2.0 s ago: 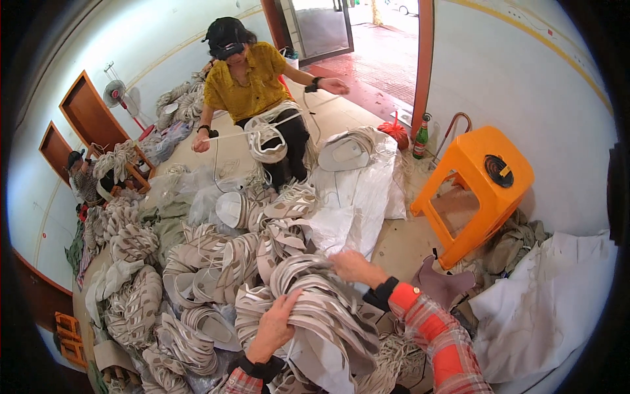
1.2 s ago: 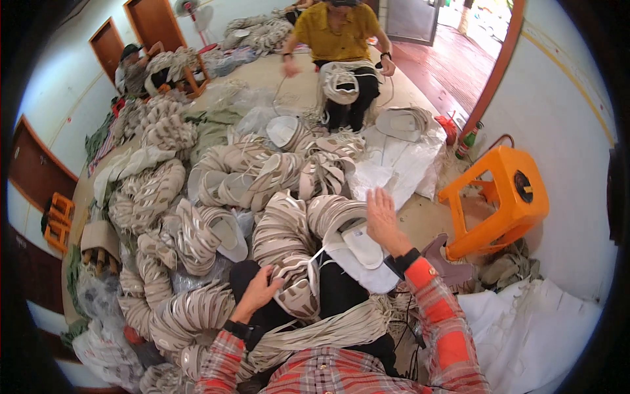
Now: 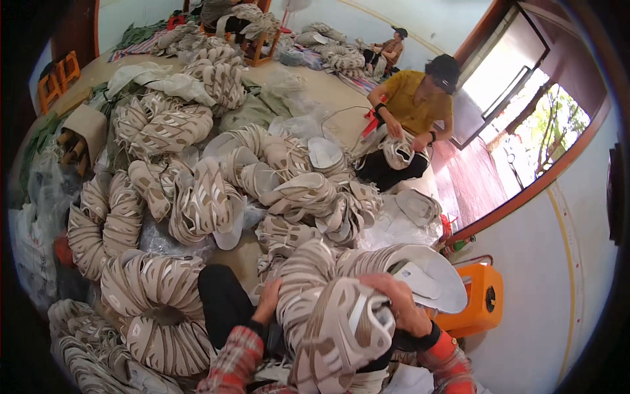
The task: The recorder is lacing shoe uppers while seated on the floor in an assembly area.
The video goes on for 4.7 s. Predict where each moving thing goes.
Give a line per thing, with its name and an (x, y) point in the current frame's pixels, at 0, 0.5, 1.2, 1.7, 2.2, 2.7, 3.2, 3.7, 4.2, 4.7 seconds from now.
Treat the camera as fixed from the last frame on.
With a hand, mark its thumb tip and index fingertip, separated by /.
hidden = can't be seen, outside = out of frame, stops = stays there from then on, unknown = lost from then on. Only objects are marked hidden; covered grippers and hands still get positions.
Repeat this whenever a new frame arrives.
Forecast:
stack of beige shoe uppers: (333, 276) (315, 244) (336, 241) stops
beige shoe upper: (340, 337) (304, 315) (316, 293) (333, 308) (327, 312) (332, 313) (331, 304) (341, 301) (337, 307) (325, 302)
left hand: (280, 279)/(279, 276) (281, 298)/(282, 294) (315, 319)/(286, 291) (300, 293)/(298, 277) (314, 291)/(314, 286) (322, 289)/(324, 280) (308, 269)/(303, 257) (314, 299)/(318, 269) (318, 292)/(322, 281) (322, 290)/(323, 279)
right hand: (366, 313)/(361, 282) (325, 284)/(309, 266) (322, 263)/(317, 251) (334, 291)/(327, 267) (333, 299)/(330, 284) (321, 276)/(327, 259) (325, 255)/(333, 254) (337, 327)/(339, 313) (337, 279)/(336, 273) (338, 302)/(338, 295)

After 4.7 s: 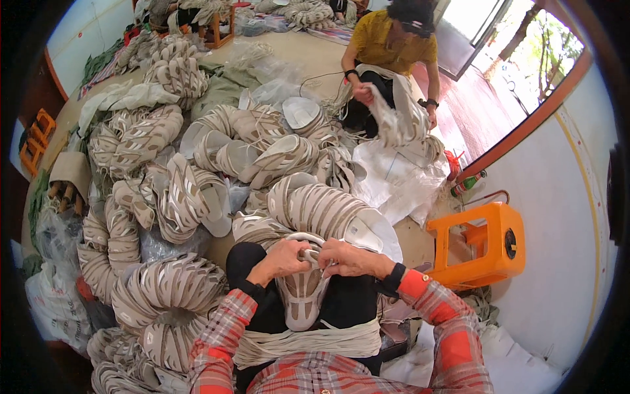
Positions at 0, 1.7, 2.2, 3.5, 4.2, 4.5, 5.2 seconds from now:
flat cream shoelace: hidden hidden (306, 335) hidden (246, 323) (281, 315) (369, 322)
left hand: (309, 265)/(310, 252) (279, 235)/(276, 235) (289, 334)/(292, 331) (68, 281)/(66, 272) (74, 279)/(71, 279) unknown
right hand: (327, 277)/(325, 269) (323, 228)/(324, 220) (325, 342)/(324, 337) (411, 305)/(411, 302) (402, 312)/(398, 309) (435, 290)/(435, 287) (425, 288)/(425, 283)

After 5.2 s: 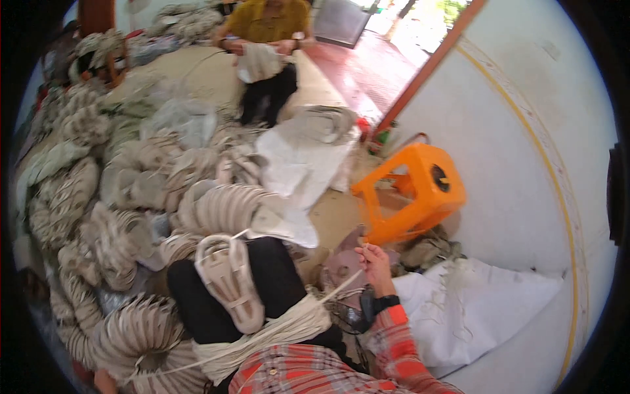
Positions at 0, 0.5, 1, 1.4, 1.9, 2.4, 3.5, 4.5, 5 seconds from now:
flat cream shoelace: (320, 300) (243, 298) (247, 298) (246, 299) (245, 301) (245, 293) (239, 295) (258, 299) (248, 303)
left hand: (105, 363)/(102, 359) (228, 301)/(220, 293) (235, 302)/(224, 292) (238, 303)/(226, 291) (241, 304)/(227, 291) (241, 297)/(233, 287) (71, 342)/(69, 334) (227, 315)/(224, 317) (250, 305)/(252, 302)
right hand: (368, 250)/(367, 246) (256, 295)/(255, 292) (260, 296)/(258, 292) (255, 293)/(251, 290) (253, 294)/(251, 290) (250, 290)/(250, 282) (398, 268)/(392, 261) (332, 251)/(321, 224) (254, 302)/(249, 295)

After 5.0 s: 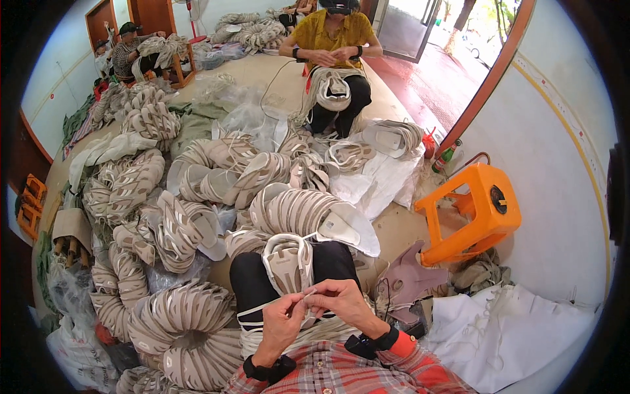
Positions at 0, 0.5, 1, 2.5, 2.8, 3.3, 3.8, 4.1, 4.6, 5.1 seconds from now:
beige shoe upper: (290, 271) (290, 271) (290, 271) (291, 285) (293, 278) (294, 280) (293, 277) (293, 277) (291, 274) (293, 281)
flat cream shoelace: (304, 300) (306, 301) (297, 302) (299, 225) (349, 237) (272, 311) (305, 296) (304, 296) (306, 296) (294, 294)
left hand: (306, 302)/(307, 300) (308, 309)/(310, 305) (308, 330)/(314, 320) (295, 310)/(295, 302) (296, 294)/(297, 285) (135, 329)/(142, 330) (300, 292)/(301, 286) (300, 291)/(304, 287) (298, 293)/(295, 293) (257, 272)/(252, 265)
right hand: (310, 299)/(306, 293) (311, 299)/(309, 294) (348, 212)/(343, 209) (575, 185)/(564, 178) (578, 190)/(568, 183) (565, 164)/(547, 158) (316, 293)/(317, 292) (315, 297)/(316, 295) (314, 297)/(314, 296) (325, 302)/(326, 299)

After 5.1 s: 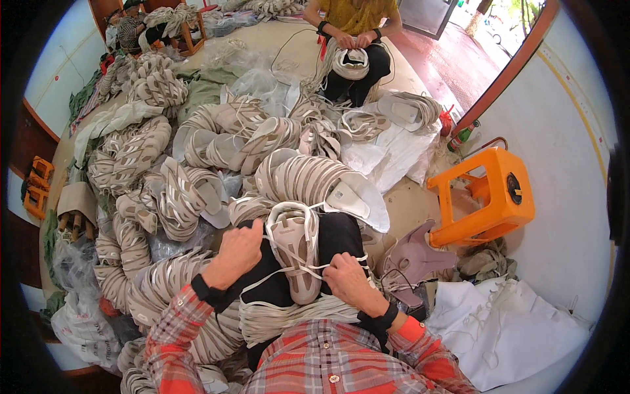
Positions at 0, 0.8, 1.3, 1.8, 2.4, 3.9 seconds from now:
beige shoe upper: (297, 251) (297, 251) (303, 249) (293, 264) (293, 264) (292, 247)
flat cream shoelace: (295, 267) (293, 269) (238, 263) (256, 245) (265, 285) (286, 269)
left hand: (257, 242)/(253, 234) (248, 272)/(253, 274) unknown
right hand: (328, 277)/(329, 274) (321, 283)/(325, 280) (312, 282)/(313, 274) (259, 228)/(262, 238) (249, 266)/(252, 259) (293, 258)/(294, 258)

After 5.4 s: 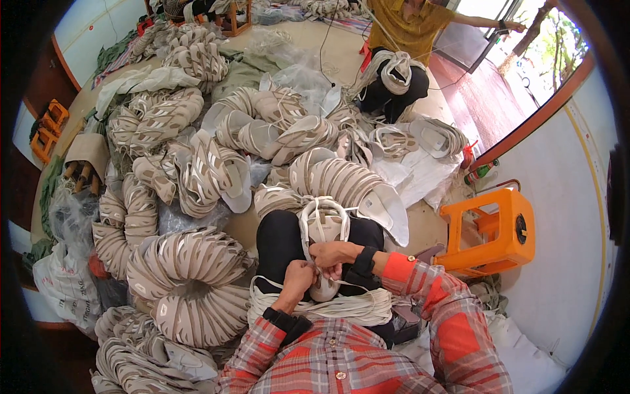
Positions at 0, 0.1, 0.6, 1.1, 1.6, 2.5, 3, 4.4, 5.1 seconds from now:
flat cream shoelace: (320, 273) (321, 273) (340, 271) (347, 256) (343, 259) (349, 276) (334, 259) (332, 268) (333, 270)
left hand: (313, 266)/(315, 275) (313, 266)/(317, 276) (324, 264)/(313, 269) (294, 266)/(298, 265) (282, 272)/(286, 265) (307, 267)/(316, 252) (326, 254)/(329, 250) (329, 257)/(331, 254) (330, 256)/(331, 255)
right hand: (320, 265)/(324, 271) (320, 266)/(324, 271) (369, 176)/(365, 176) (534, 181)/(529, 177) (524, 209)/(521, 207) (591, 234)/(591, 227) (346, 255)/(344, 251) (341, 263)/(343, 260) (341, 261)/(343, 260)

